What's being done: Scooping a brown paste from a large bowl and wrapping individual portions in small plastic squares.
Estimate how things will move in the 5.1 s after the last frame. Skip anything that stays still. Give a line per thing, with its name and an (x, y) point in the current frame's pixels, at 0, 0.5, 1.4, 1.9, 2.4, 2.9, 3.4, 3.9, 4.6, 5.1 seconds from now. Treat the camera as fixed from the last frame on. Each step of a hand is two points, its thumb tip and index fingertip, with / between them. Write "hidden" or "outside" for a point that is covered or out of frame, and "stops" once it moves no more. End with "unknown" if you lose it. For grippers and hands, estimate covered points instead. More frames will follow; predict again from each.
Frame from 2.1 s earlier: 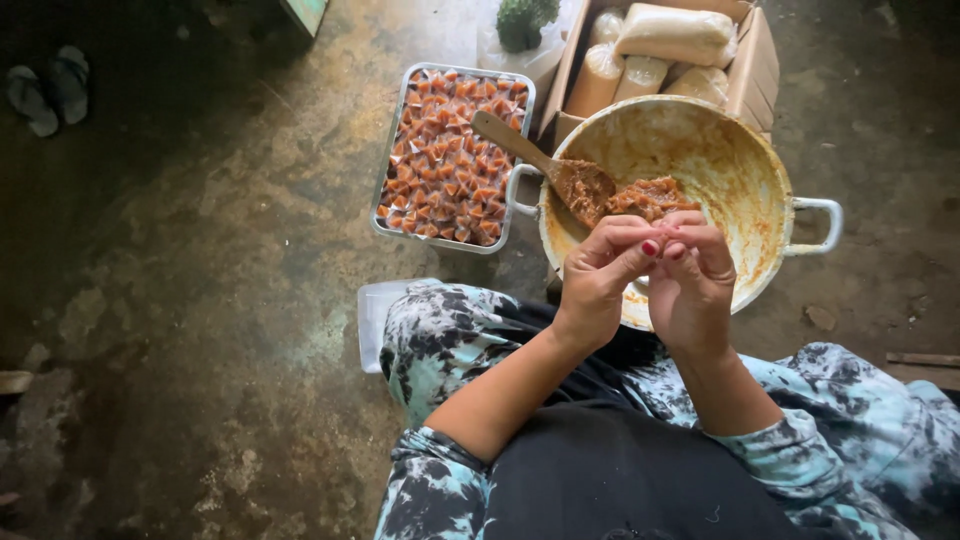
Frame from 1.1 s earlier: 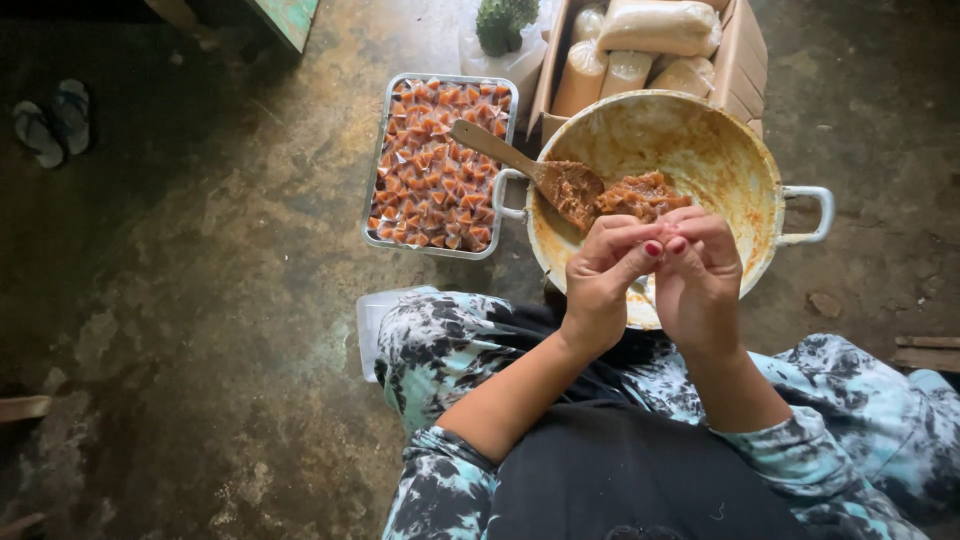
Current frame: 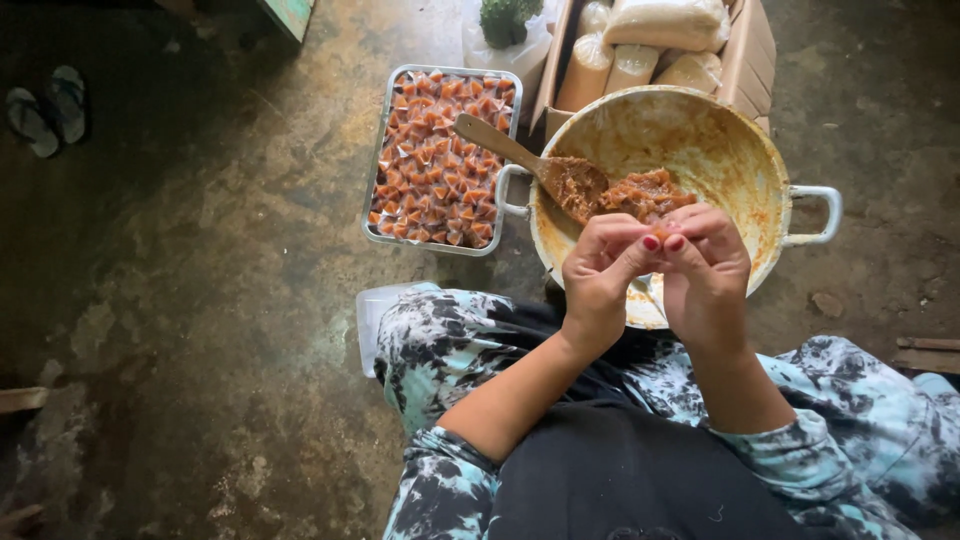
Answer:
small plastic-wrapped paste portion: (662, 237) (659, 235) (591, 201) (443, 198) hidden hidden hidden hidden hidden hidden
small metal spoon: (650, 297) (650, 297) (650, 297) (650, 297) (652, 303) (650, 266) (619, 222) (617, 238) (631, 245) (628, 236)
left hand: (645, 237)/(642, 227) (648, 241)/(647, 230) (582, 211)/(585, 204) (442, 199)/(435, 194) (477, 189)/(467, 177) (588, 313)/(588, 313) stops
right hand: (677, 233)/(682, 232) (668, 236)/(665, 238) (659, 230)/(649, 218) (745, 290)/(745, 280) (665, 305)/(666, 305) (661, 284)/(667, 285) (636, 256)/(628, 226) (626, 267)/(621, 241) (642, 268)/(636, 247) (641, 262)/(631, 237)

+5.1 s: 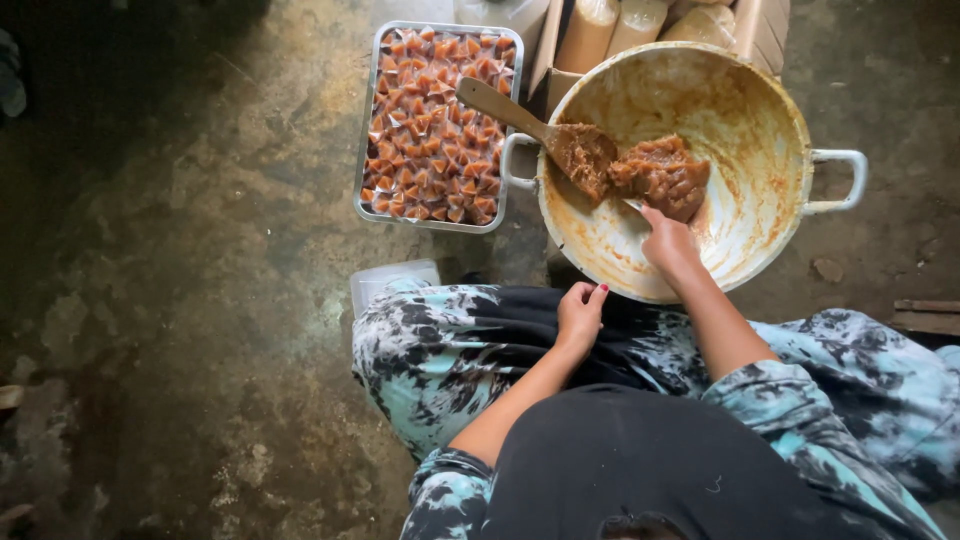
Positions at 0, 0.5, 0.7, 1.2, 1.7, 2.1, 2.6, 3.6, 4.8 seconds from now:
small metal spoon: (639, 207) (640, 223) (637, 219) (641, 227) (636, 232) (649, 233) (634, 238) (638, 239) (643, 230)
right hand: (652, 235)/(641, 209) (661, 246)/(645, 227) (655, 242)/(641, 219) (667, 247)/(644, 224) (656, 246)/(638, 229) (676, 251)/(658, 235) (645, 259)/(635, 234) (656, 253)/(639, 236) (663, 243)/(647, 224)

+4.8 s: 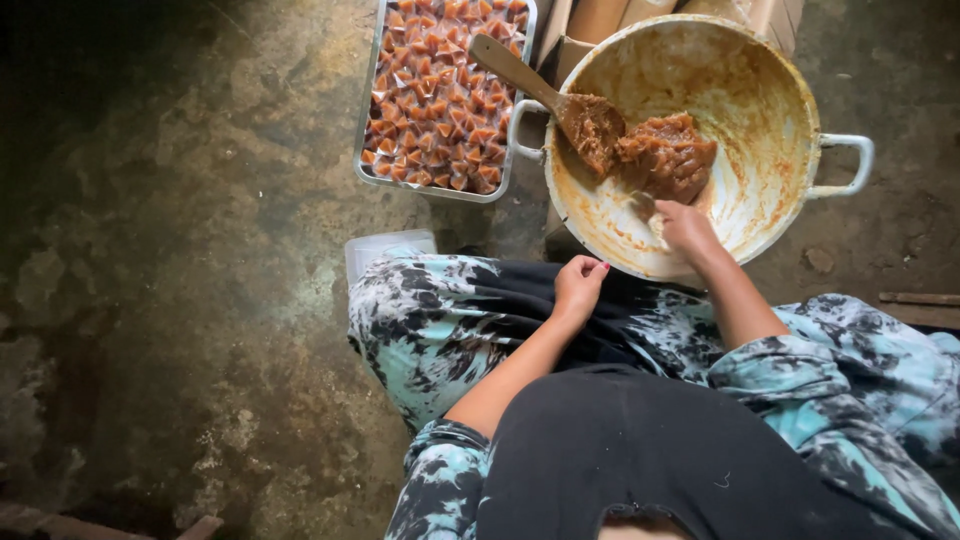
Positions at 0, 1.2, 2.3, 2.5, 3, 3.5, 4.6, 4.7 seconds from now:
small metal spoon: (648, 206) (659, 226) (727, 202) (758, 204) (707, 199) (677, 195) (669, 203) (669, 202)
small clear plastic square wrapper: hidden hidden hidden (634, 203) (641, 173) (638, 164) (626, 172) (626, 172)
left hand: (605, 264)/(602, 265) (584, 342)/(581, 334) (601, 250)/(604, 230) (615, 202)/(619, 201) (639, 190)/(640, 175) (640, 194)/(628, 146) (626, 196)/(604, 146) (622, 196)/(603, 147)
right hand: (667, 220)/(652, 201) (681, 242)/(664, 226) (734, 228)/(723, 197) (758, 239)/(751, 193) (709, 239)/(712, 197) (686, 231)/(690, 194) (681, 224)/(680, 194) (693, 222)/(689, 195)

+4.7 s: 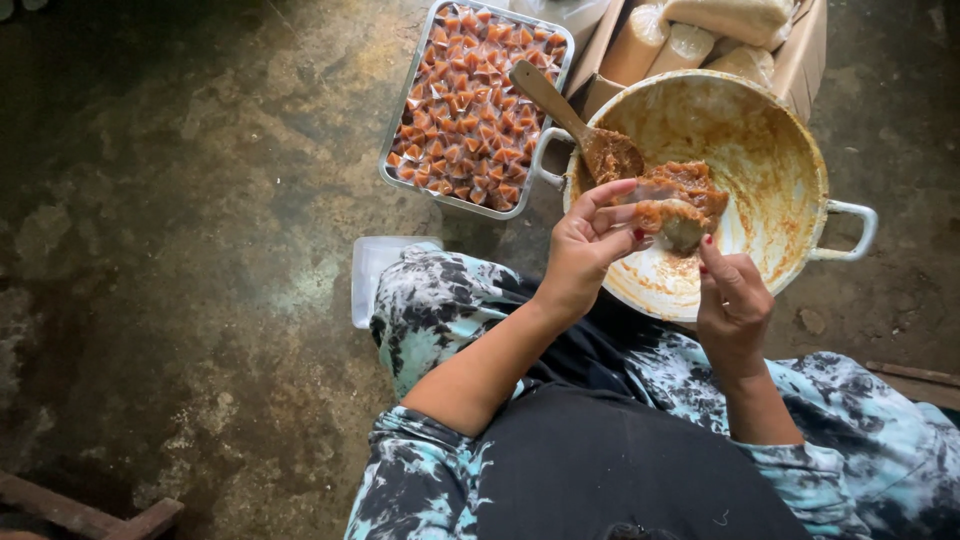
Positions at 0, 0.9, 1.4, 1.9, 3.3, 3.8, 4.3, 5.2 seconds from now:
small metal spoon: (689, 243) (679, 279) (705, 301) stops
small clear plastic square wrapper: (650, 210) (654, 226) (656, 245) (660, 247) (696, 221) (774, 225) (788, 245) (776, 222)
left hand: (643, 232)/(630, 183) (626, 253)/(625, 189) (629, 249)/(632, 201) (631, 255)/(644, 207) (692, 206)/(692, 192) (763, 224)/(761, 190) (765, 245)/(781, 212) (762, 230)/(762, 190)
right hand: (706, 266)/(706, 239) (691, 293)/(695, 284) (682, 255)/(677, 238) (691, 254)/(674, 230) (710, 228)/(718, 227) (795, 219)/(801, 225) (796, 240)/(785, 178) (821, 245)/(815, 194)

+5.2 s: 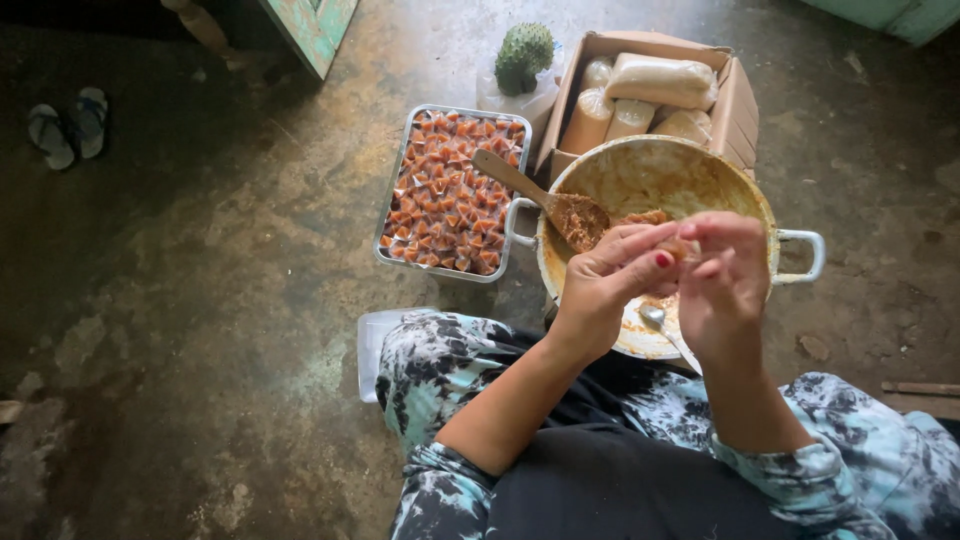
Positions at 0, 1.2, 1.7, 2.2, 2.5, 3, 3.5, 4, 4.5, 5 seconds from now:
small clear plastic square wrapper: (679, 251) (662, 262) (658, 239) (656, 237) (661, 246) (655, 249) (650, 250) (652, 250) (651, 248) (644, 231)
left hand: (666, 258)/(663, 226) (646, 236)/(653, 238) (634, 229)/(641, 217) (643, 238)/(647, 220) (644, 248)/(644, 229) (645, 253)/(642, 232) (621, 238)/(616, 213) (641, 258)/(638, 233) (641, 259)/(638, 238) (625, 235)/(636, 221)
right hand: (717, 265)/(710, 224) (681, 238)/(675, 250) (664, 258)/(671, 220) (672, 251)/(675, 224) (680, 251)/(682, 231) (667, 252)/(669, 240) (675, 243)/(659, 232) (665, 248)/(663, 242) (664, 250)/(659, 244) (660, 236)/(662, 212)

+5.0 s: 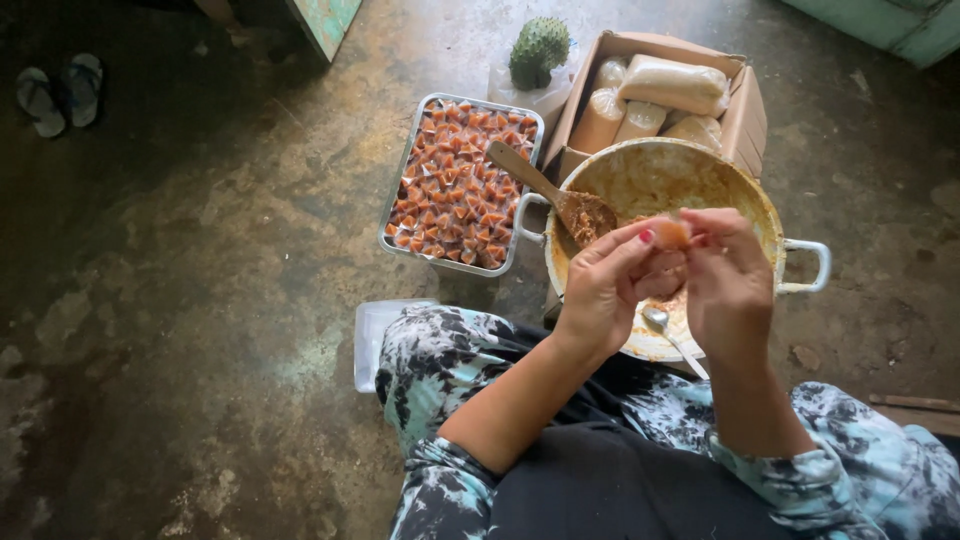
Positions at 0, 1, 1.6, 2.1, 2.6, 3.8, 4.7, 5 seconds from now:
small metal spoon: (672, 339) (672, 339) hidden hidden hidden (669, 341) (669, 294) (649, 276)
small clear plastic square wrapper: (670, 234) (667, 234) (683, 258) (685, 262) (688, 261) hidden hidden hidden
left hand: (650, 237)/(661, 223) (643, 234)/(642, 215) (675, 270)/(672, 247) (678, 272)/(675, 254) (681, 272)/(678, 253) (474, 195)/(462, 183) (561, 316)/(553, 308) (586, 337)/(580, 331)
right hand: (687, 239)/(691, 215) (701, 248)/(680, 218) (695, 264)/(688, 256) (697, 267)/(691, 261) (700, 267)/(692, 263) (679, 328)/(683, 324) (683, 316)/(685, 315) (663, 304)/(657, 285)

